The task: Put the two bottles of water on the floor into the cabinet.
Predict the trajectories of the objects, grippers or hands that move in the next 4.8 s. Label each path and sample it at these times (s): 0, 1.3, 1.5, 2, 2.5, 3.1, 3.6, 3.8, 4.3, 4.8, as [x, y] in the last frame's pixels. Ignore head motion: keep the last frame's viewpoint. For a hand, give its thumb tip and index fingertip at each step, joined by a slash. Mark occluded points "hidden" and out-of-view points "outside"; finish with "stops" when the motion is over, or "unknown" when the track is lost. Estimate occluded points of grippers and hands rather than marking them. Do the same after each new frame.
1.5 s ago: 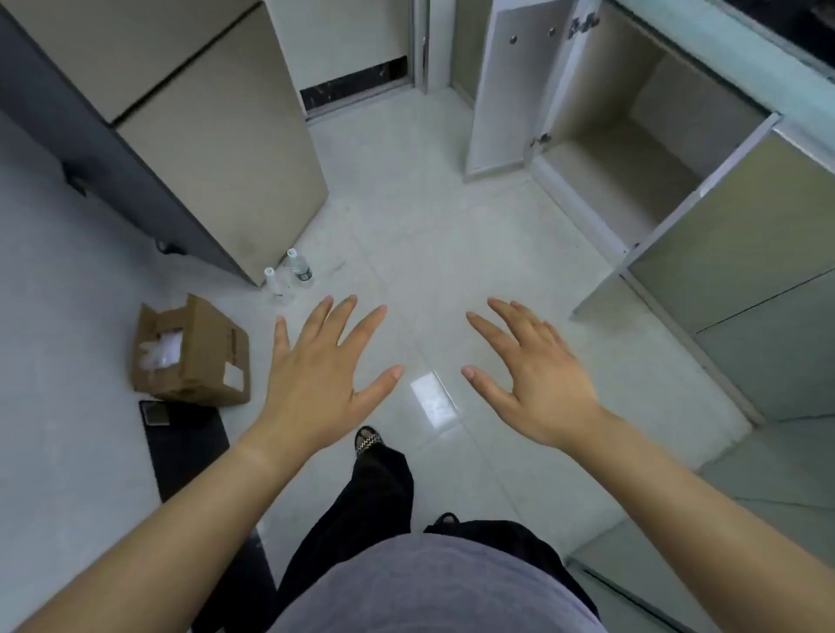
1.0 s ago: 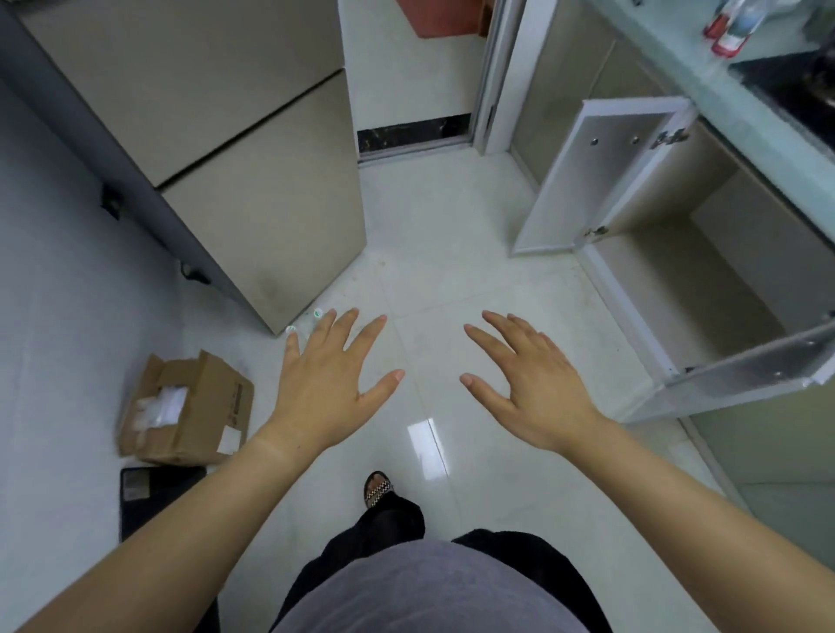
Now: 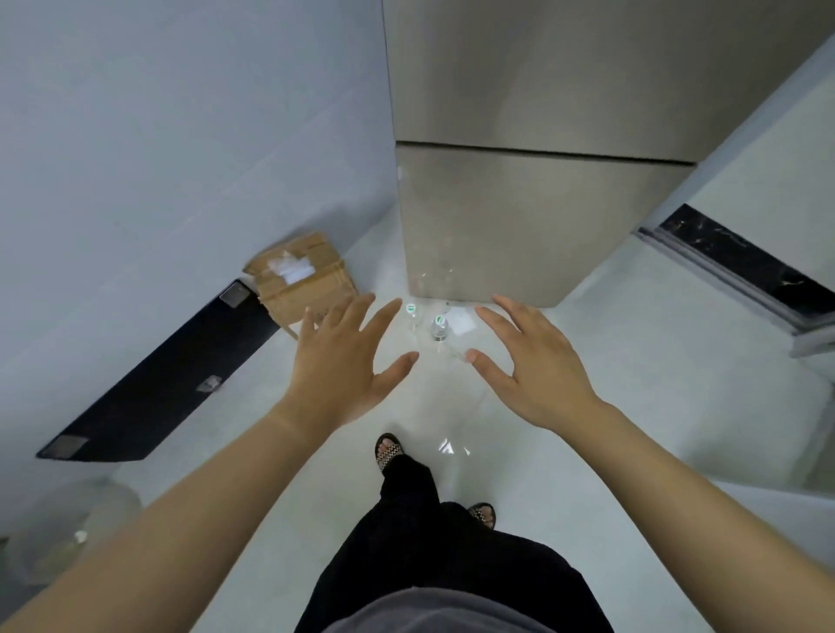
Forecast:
small water bottle with green label: [440, 328] [440, 328] [440, 328] [440, 327] [447, 349] [443, 347] [456, 353] [455, 357] [442, 365] [466, 357]
clear water bottle with white cap and tiny label: [411, 316] [411, 316] [411, 316] [411, 316] [411, 316] [411, 316] [428, 325] [421, 346] [394, 364] [372, 361]
left hand: [412, 351]/[393, 304] [420, 364]/[416, 351] [420, 363]/[417, 350] [418, 364]/[416, 351] [419, 365]/[417, 351] [414, 328]/[403, 311] [433, 332]/[423, 316] [425, 349]/[413, 333] [399, 364]/[383, 353] [378, 355]/[355, 333]
right hand: [473, 349]/[480, 309] [440, 363]/[448, 353] [438, 347]/[452, 332] [435, 337]/[451, 321] [444, 352]/[457, 332] [440, 349]/[452, 331] [454, 355]/[467, 338] [453, 357]/[465, 341] [439, 366]/[450, 347] [458, 361]/[478, 330]

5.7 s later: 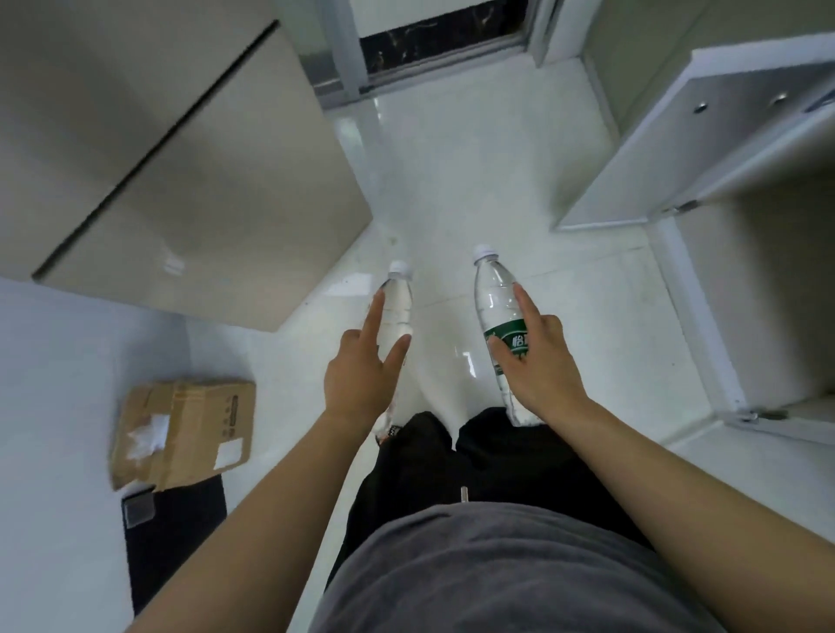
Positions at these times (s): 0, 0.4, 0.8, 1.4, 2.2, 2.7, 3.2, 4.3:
small water bottle with green label: [504, 335] [793, 328] outside outside [744, 305] [723, 294] [730, 292] [769, 247]
clear water bottle with white cap and tiny label: [394, 342] [659, 267] [785, 173] outside [730, 257] [741, 242] [764, 228] [749, 225]
left hand: [405, 331]/[376, 285] [671, 267]/[668, 208] [798, 183]/[822, 134] outside [744, 263]/[765, 247] [745, 248]/[771, 226] [754, 239]/[782, 211] [690, 253]/[698, 245]
right hand: [494, 333]/[522, 279] [768, 321]/outside outside outside [740, 302]/[772, 306] [716, 293]/[746, 294] [723, 291]/[754, 292] [747, 250]/[793, 249]

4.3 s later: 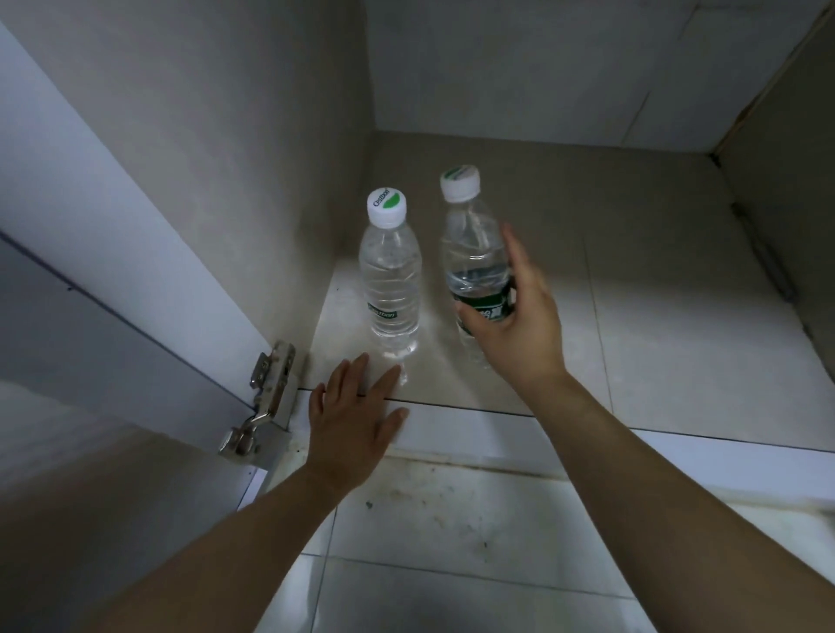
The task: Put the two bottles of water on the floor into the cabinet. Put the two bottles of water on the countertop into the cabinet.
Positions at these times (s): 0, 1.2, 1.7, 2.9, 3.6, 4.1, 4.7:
small water bottle with green label: [478, 268] [494, 303] stops
left hand: [403, 406]/[394, 373] [444, 436]/[417, 370] unknown
right hand: [457, 309]/[504, 226] [563, 439]/[579, 380] unknown

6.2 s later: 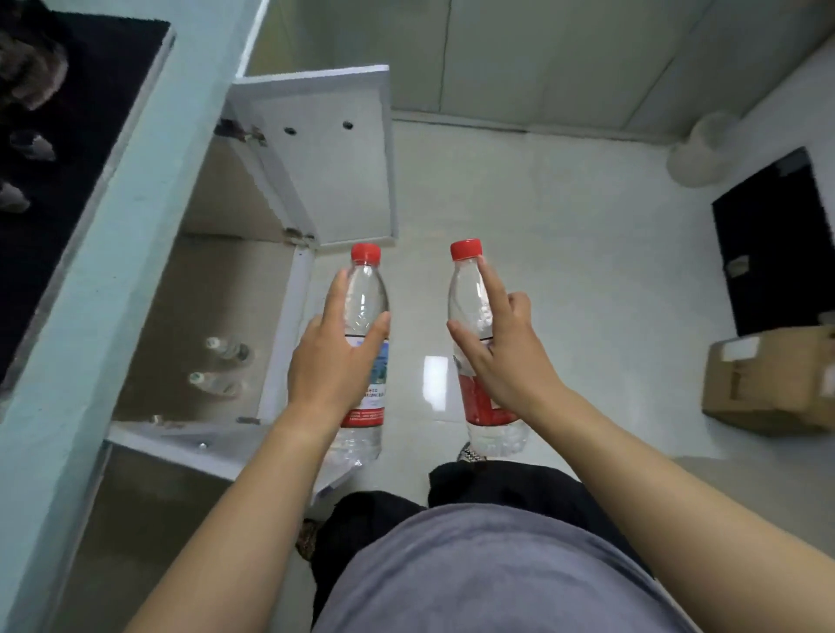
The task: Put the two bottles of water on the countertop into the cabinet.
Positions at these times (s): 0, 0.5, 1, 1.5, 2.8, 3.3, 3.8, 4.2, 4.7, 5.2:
red-capped water bottle: [481, 350] [574, 228] [450, 38] [325, 33] [266, 319] [241, 323] stops
red-capped water bottle: [364, 355] [469, 227] [362, 82] [307, 111] [262, 375] [237, 366] stops
left hand: [386, 312]/[347, 260] [496, 183]/[467, 141] [370, 28]/[329, 2] [280, 64]/[226, 70] [251, 361]/[224, 371] [243, 355]/[216, 370] [258, 358]/[230, 379] [275, 350]/[247, 365] [259, 262]/[216, 279] [268, 138]/[221, 139]
right hand: [453, 318]/[485, 249] [552, 189]/[586, 126] [421, 3]/outside [294, 21]/outside [265, 326]/[244, 313] [243, 330]/[220, 313] [256, 328]/[237, 310] [271, 317]/[255, 303] [263, 241]/[241, 225] [296, 116]/[286, 94]

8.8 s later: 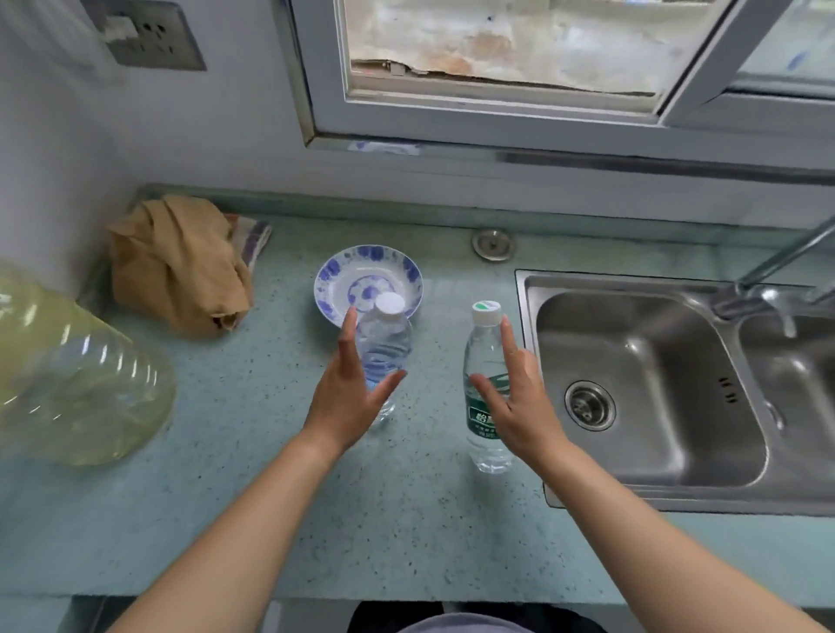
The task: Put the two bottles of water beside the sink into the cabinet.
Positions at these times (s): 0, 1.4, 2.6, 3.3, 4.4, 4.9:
tall water bottle with green label: [487, 389] [591, 519] hidden hidden outside outside
water bottle with blue label: [382, 355] [483, 617] hidden hidden outside outside
left hand: [404, 369]/[354, 303] [528, 579]/[472, 542] unknown
right hand: [473, 373]/[506, 316] [602, 509]/[581, 460] unknown

